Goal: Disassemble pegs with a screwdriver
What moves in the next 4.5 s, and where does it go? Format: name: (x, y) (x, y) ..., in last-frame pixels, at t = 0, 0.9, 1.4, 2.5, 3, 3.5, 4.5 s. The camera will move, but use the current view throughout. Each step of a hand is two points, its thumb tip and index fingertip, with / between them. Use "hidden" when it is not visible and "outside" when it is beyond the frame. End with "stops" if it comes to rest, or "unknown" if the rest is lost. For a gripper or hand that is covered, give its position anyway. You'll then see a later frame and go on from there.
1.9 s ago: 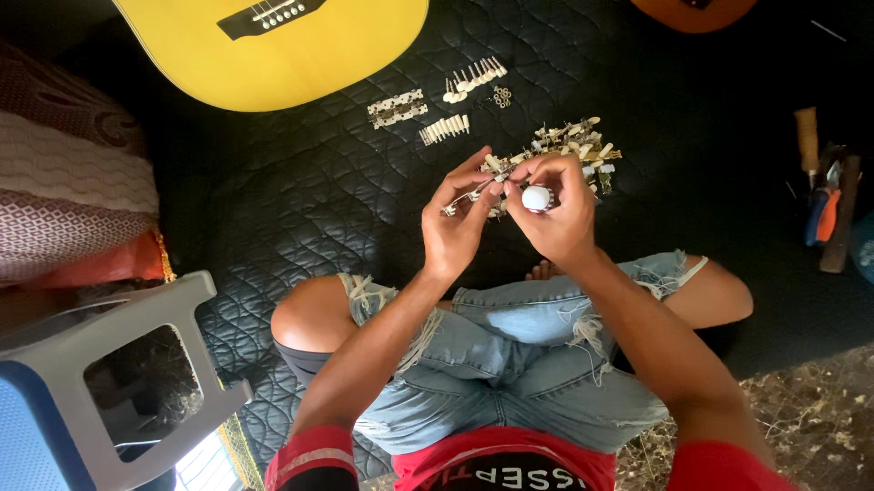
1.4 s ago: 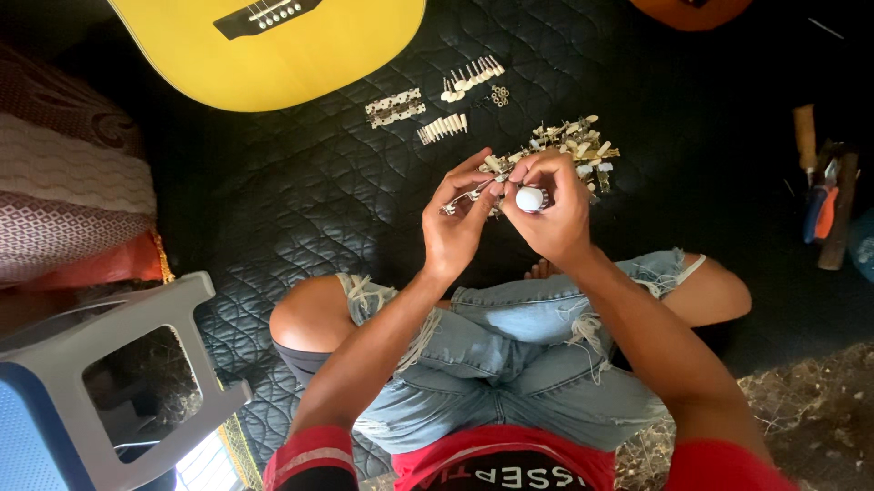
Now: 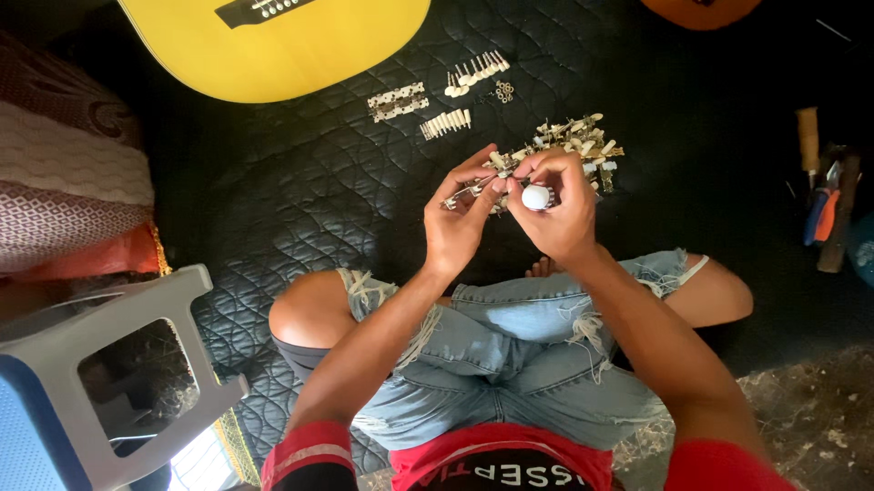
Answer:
flag-patterned screwdriver with white cap: (538, 198) (534, 199) (530, 203) (536, 198) (541, 194) (544, 193) (554, 183)

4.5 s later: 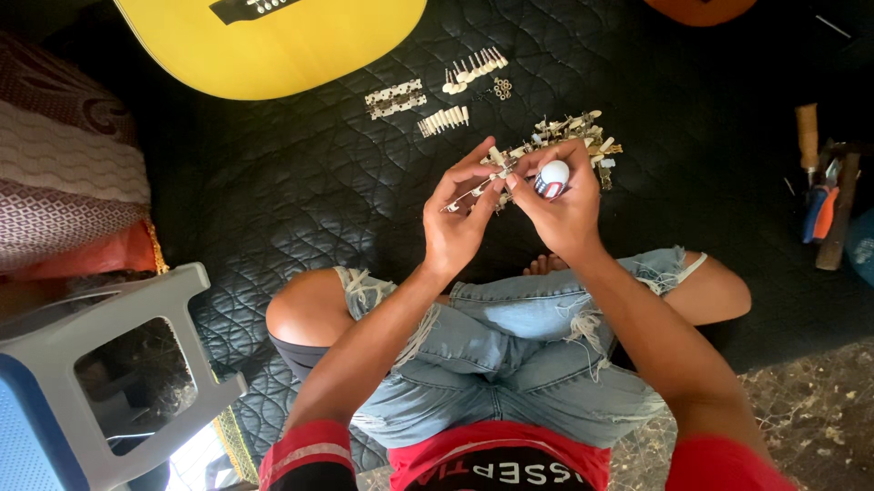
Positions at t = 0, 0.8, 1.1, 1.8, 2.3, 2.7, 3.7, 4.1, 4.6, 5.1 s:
flag-patterned screwdriver with white cap: (552, 180) (555, 175) (556, 175) (578, 118) (506, 79) (508, 75) (542, 173) (538, 180) (538, 180) (544, 172)
metal tuning machine plate: (477, 191) (476, 189) (470, 182) (365, 139) (335, 125) (339, 120) (462, 171) (473, 165) (469, 168) (460, 159)
cream string roller post: (496, 155) (496, 156) (494, 155) (394, 110) (358, 96) (365, 92) hidden hidden hidden (495, 159)
left hand: (500, 184)/(494, 170) (500, 184)/(495, 170) (500, 182)/(488, 160) (394, 131)/(363, 122) (357, 120)/(334, 116) (364, 115)/(339, 109) (492, 196)/(456, 137) (497, 192)/(451, 130) (496, 194)/(447, 122) (484, 182)/(437, 123)
right hand: (510, 178)/(539, 169) (512, 178)/(540, 169) (513, 179)/(540, 167) (535, 129)/(557, 113) (495, 97)/(506, 86) (495, 87)/(507, 78) (511, 169)/(514, 155) stops

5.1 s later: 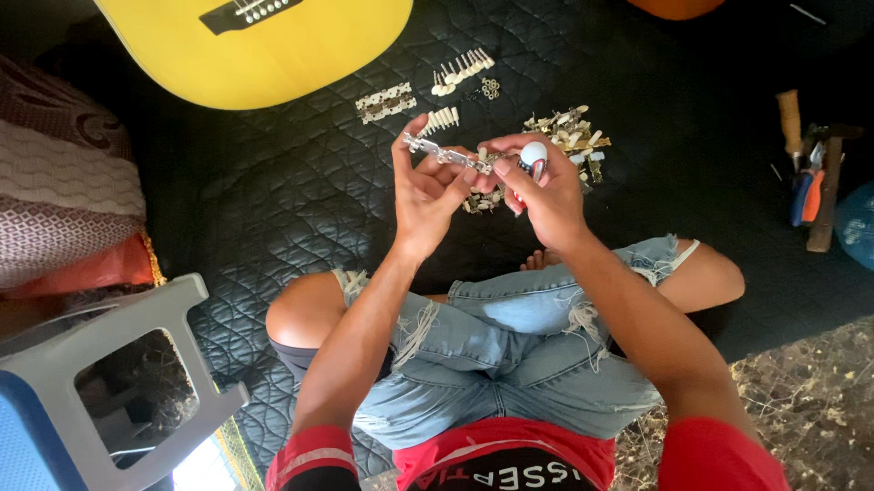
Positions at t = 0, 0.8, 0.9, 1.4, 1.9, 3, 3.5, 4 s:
flag-patterned screwdriver with white cap: (531, 164) (525, 174) (525, 174) (520, 185) (515, 190) (534, 169) (534, 166) (536, 161)
metal tuning machine plate: (448, 154) (446, 157) (446, 158) (443, 159) (444, 160) (444, 160) (445, 159) (429, 157)
tuning key with cream knob: hidden hidden hidden hidden hidden (454, 184) (456, 185) (436, 185)
left hand: (472, 176)/(424, 120) (471, 176)/(433, 123) (474, 177)/(439, 125) (472, 174)/(444, 128) (475, 175)/(448, 131) (447, 166)/(440, 129) (449, 168)/(446, 128) (431, 168)/(431, 120)
right hand: (497, 166)/(496, 148) (488, 179)/(493, 159) (488, 178)/(493, 159) (488, 172)/(493, 158) (487, 172)/(487, 163) (497, 167)/(505, 157) (497, 177)/(499, 163) (497, 171)/(496, 158)

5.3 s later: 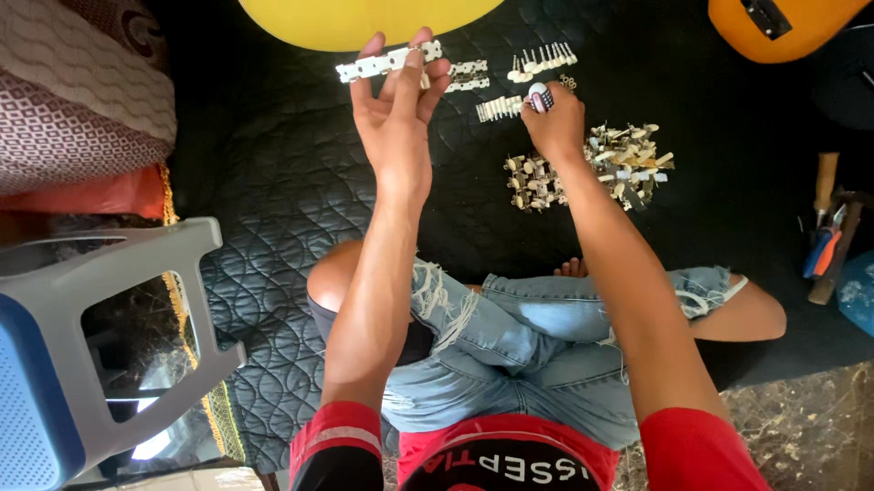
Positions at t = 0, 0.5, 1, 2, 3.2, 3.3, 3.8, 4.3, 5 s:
flag-patterned screwdriver with white cap: (541, 98) (528, 94) (559, 64) (642, 94) (667, 170) (664, 173) (653, 181) (646, 193) (638, 204)
metal tuning machine plate: (391, 61) (389, 57) (393, 57) (450, 67) (590, 183) (592, 187) (586, 155) stops
tuning key with cream knob: (425, 80) (425, 76) (429, 77) (479, 92) hidden hidden (605, 166) (608, 173) (608, 174)
left hand: (407, 70)/(381, 43) (410, 63)/(383, 36) (416, 68)/(389, 39) (462, 74)/(448, 47) (587, 175)/(595, 146) (591, 192)/(602, 162) (575, 167)/(584, 152) (581, 167)/(588, 160) (582, 169)/(587, 170)
right hand: (525, 98)/(535, 107) (518, 105)/(530, 107) (540, 79)/(545, 72) (610, 103)/(614, 91) (637, 162)/(638, 150) (633, 167)/(633, 155) (613, 175)/(624, 160) (617, 176)/(620, 168) (615, 179)/(619, 173)

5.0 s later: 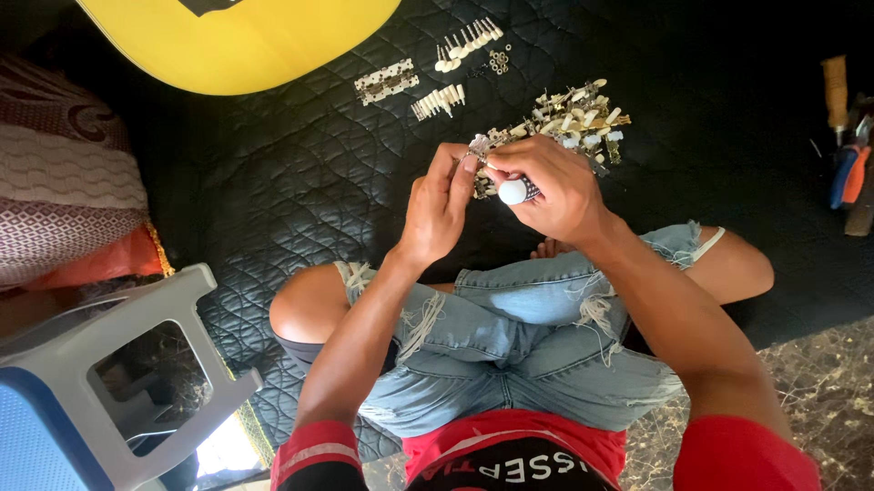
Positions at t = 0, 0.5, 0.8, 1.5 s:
flag-patterned screwdriver with white cap: (518, 191) (508, 206) (514, 195) (544, 156)
tuning key with cream knob: (489, 164) (489, 160) (487, 160) (505, 144)
right hand: (489, 170)/(487, 164) (487, 176)/(488, 171) (491, 172)/(486, 170) (508, 152)/(508, 140)

